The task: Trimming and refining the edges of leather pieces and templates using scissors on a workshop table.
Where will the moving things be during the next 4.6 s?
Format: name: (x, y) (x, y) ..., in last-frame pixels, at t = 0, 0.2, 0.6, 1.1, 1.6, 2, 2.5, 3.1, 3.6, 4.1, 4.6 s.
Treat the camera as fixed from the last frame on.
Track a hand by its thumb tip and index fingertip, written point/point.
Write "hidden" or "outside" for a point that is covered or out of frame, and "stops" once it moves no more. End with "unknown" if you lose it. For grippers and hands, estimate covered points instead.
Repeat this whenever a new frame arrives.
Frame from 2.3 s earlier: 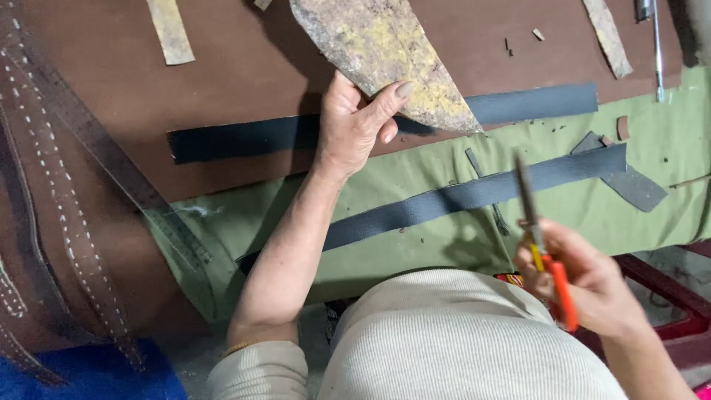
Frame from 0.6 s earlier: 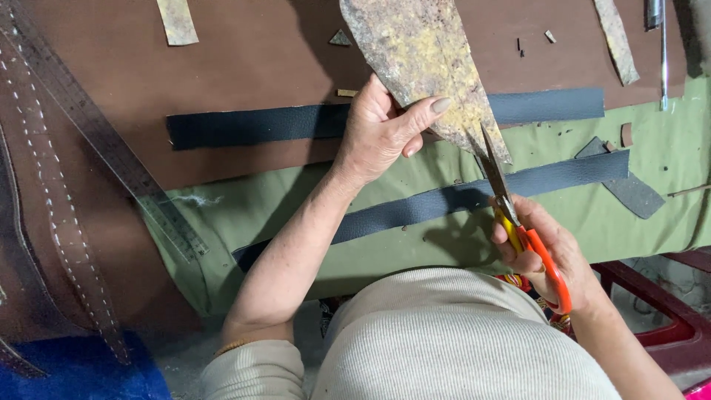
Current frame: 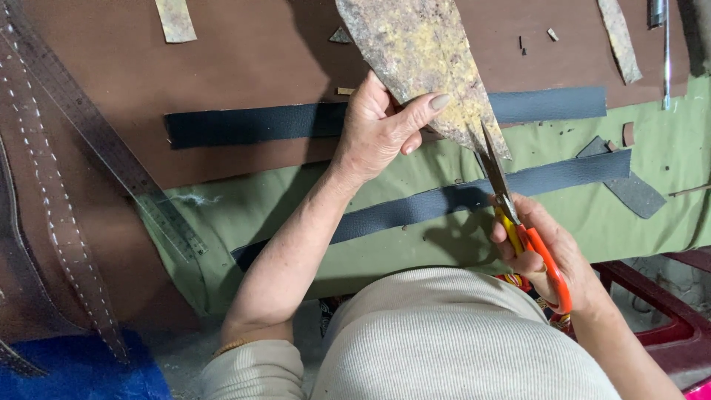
mottled yellow-grey leather piece: (403, 28) (402, 28) (406, 28) (407, 29) (408, 30) (410, 32) (416, 32) (409, 36) (429, 47) stops
left hand: (443, 99)/(426, 76) (442, 98)/(429, 77) (444, 102)/(432, 94) (443, 102)/(430, 81) (446, 103)/(431, 87) (449, 106)/(437, 99) (448, 109)/(431, 87) (439, 115)/(425, 98) (458, 131)/(445, 110) stops
right hand: (517, 208)/(499, 206) (513, 230)/(493, 213) (518, 200)/(507, 210) (519, 206)/(505, 208) (506, 249)/(496, 203) (493, 244)/(493, 207) (489, 244)/(488, 215) (510, 257)/(488, 218) (518, 253)/(484, 225) (495, 239)/(480, 232) (481, 234)/(477, 227)

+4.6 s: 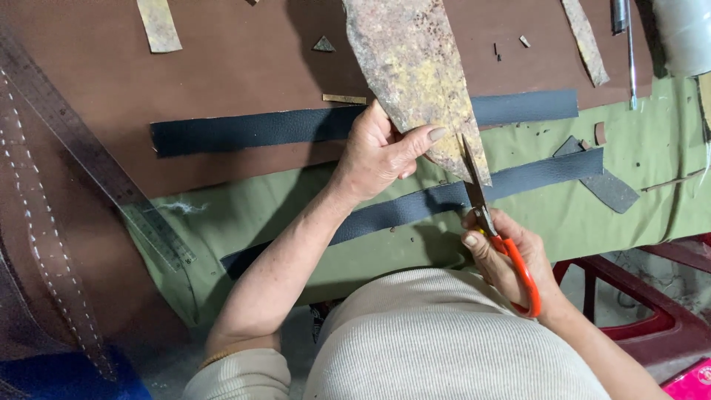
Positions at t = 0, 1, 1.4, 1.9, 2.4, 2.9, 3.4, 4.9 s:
mottled yellow-grey leather piece: (405, 56) (400, 53) (405, 58) (412, 62) (411, 59) (417, 63) (414, 63) (370, 35)
scissors with orange and yellow handles: (487, 222) (481, 218) (484, 226) (481, 217) (480, 216) (483, 215) (480, 214) (505, 221)
left hand: (437, 134)/(423, 113) (430, 129)/(416, 111) (434, 134)/(421, 108) (435, 138)/(423, 119) (437, 143)/(427, 125) (447, 142)/(436, 125) (444, 148)/(431, 132) (416, 115)/(392, 107)
right hand: (465, 234)/(460, 228) (465, 231)/(457, 225) (458, 237)/(459, 231) (465, 233)/(454, 221) (455, 225)/(453, 224) (465, 232)/(453, 213) (452, 224)/(453, 220) (515, 252)/(481, 226)

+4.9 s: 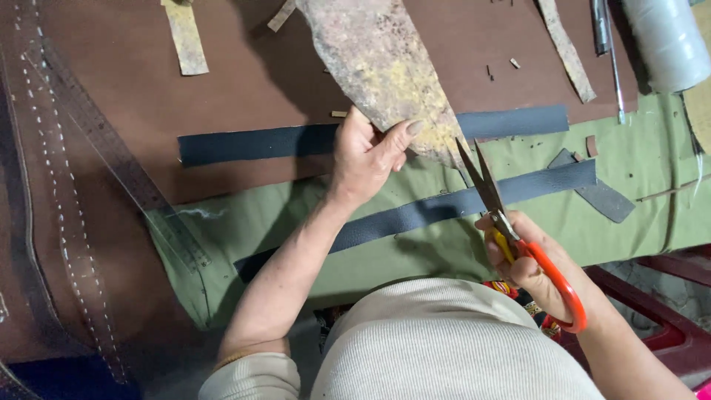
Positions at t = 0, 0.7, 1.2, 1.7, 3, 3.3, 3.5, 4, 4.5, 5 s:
mottled yellow-grey leather piece: (375, 58) (389, 65) (388, 65) (412, 77) (401, 81) (403, 84) (407, 84) (401, 84) stops
scissors with orange and yellow handles: (503, 226) (507, 227) (501, 227) (490, 219) (485, 213) (483, 212) (488, 218) (491, 213) stops
left hand: (417, 126)/(395, 119) (424, 136)/(402, 129) (422, 133)/(401, 125) (443, 153)/(426, 142) (431, 146)/(414, 137) (442, 155)/(420, 140) (446, 157)/(425, 144) (444, 157)/(426, 142) (442, 159)/(425, 142) (446, 149)/(426, 134)
right hand: (514, 255)/(481, 231) (517, 253)/(485, 235) (511, 260)/(479, 238) (496, 250)/(471, 234) (505, 249)/(459, 218) (477, 241)/(466, 211) (467, 240)/(469, 228) (454, 235)/(465, 231) (459, 230)/(458, 225) (461, 226)/(462, 224)

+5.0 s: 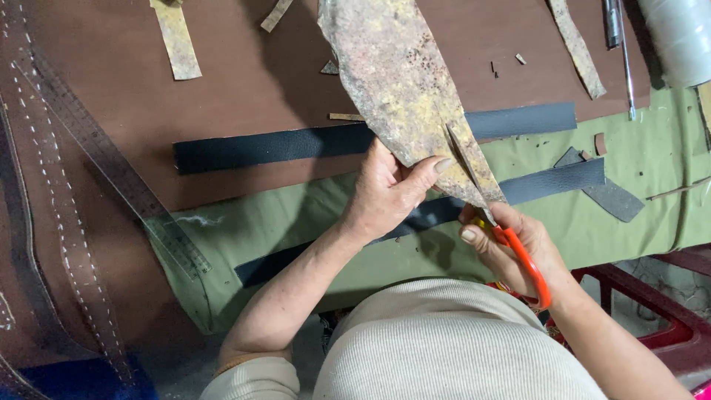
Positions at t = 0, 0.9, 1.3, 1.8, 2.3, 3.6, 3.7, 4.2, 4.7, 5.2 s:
mottled yellow-grey leather piece: (398, 87) (361, 68) (362, 67) (400, 76) (410, 83) (415, 85) (415, 85) (430, 90) (429, 90) (412, 97)
scissors with orange and yellow handles: (489, 216) (484, 246) (513, 242) (496, 226) (484, 219) (478, 216) (478, 215) (480, 218) (478, 215) (475, 227)
left hand: (445, 155)/(425, 138) (400, 124)/(390, 140) (405, 132)/(382, 147) (424, 151)/(404, 150) (440, 157)/(433, 162) (440, 163)/(432, 164) (439, 162)/(432, 164) (451, 171)/(442, 176) (446, 173)/(437, 175) (435, 170)/(431, 174)
right hand: (463, 231)/(464, 228) (505, 271)/(466, 265) (522, 270)/(490, 256) (493, 250)/(474, 238) (507, 263)/(464, 233) (462, 235)/(455, 230) (460, 231)/(456, 227) (471, 237)/(457, 227) (467, 231)/(456, 231) (452, 240)/(452, 242)

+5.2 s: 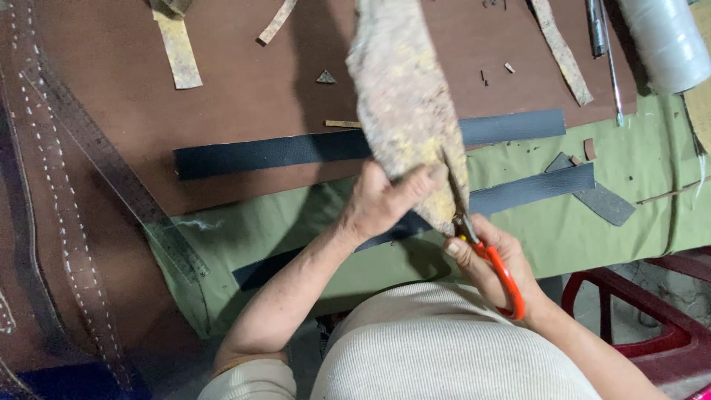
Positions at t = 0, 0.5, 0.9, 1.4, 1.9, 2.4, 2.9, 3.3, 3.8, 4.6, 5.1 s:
mottled yellow-grey leather piece: (404, 104) (409, 109) (408, 107) (407, 107) (408, 107) (410, 111) (390, 117) (388, 128) (393, 125) stops
scissors with orange and yellow handles: (468, 230) (464, 236) (463, 231) (461, 227) (462, 223) (459, 224) (455, 237) (472, 248) (473, 239) (462, 238) (461, 237)
left hand: (427, 175)/(424, 178) (425, 170)/(421, 167) (424, 174)/(416, 164) (425, 168)/(409, 162) (427, 173)/(415, 166) (427, 170)/(413, 165) (404, 155)/(402, 156) (403, 153)/(408, 144) (415, 170)/(388, 200) (416, 169)/(405, 161) (409, 167)/(401, 160)
right hand: (445, 243)/(446, 245) (452, 246)/(445, 250) (448, 247)/(442, 253) (442, 242)/(439, 251) (455, 236)/(441, 248) (440, 236)/(440, 247) (445, 251)/(439, 243) (492, 276)/(457, 263) (475, 258)/(452, 254) (445, 253)/(441, 254) (454, 258)/(437, 221)

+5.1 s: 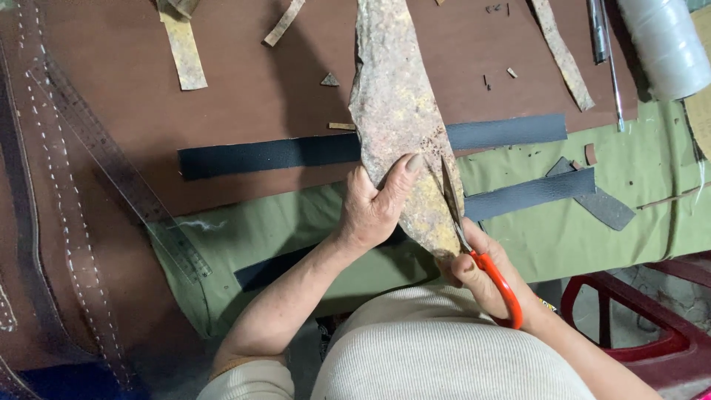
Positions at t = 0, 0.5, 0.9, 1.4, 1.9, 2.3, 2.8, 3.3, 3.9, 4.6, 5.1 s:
mottled yellow-grey leather piece: (401, 128) (395, 132) (407, 133) (414, 133) (407, 131) (412, 138) (413, 135) (410, 132) (322, 125) (271, 186) (228, 231)
scissors with orange and yellow handles: (463, 240) (464, 241) (468, 236) (466, 235) (467, 234) (471, 236) (471, 232) (467, 227) (475, 253) (532, 190) hidden
left hand: (414, 170)/(406, 163) (416, 172)/(409, 167) (422, 183)/(417, 182) (429, 183)/(415, 167) (424, 186)/(416, 174) (430, 194)/(431, 189) (433, 185)/(417, 210) (435, 182)/(431, 181) (321, 154)/(322, 140) (291, 212)/(289, 206) (222, 245)/(233, 241)
right hand: (456, 261)/(440, 223) (465, 272)/(438, 233) (462, 248)/(454, 233) (449, 250)/(432, 244) (452, 245)/(448, 256) (473, 266)/(445, 238) (464, 259)/(454, 248) (447, 242)/(446, 249) (488, 289)/(450, 257) (516, 227)/(517, 177) unknown

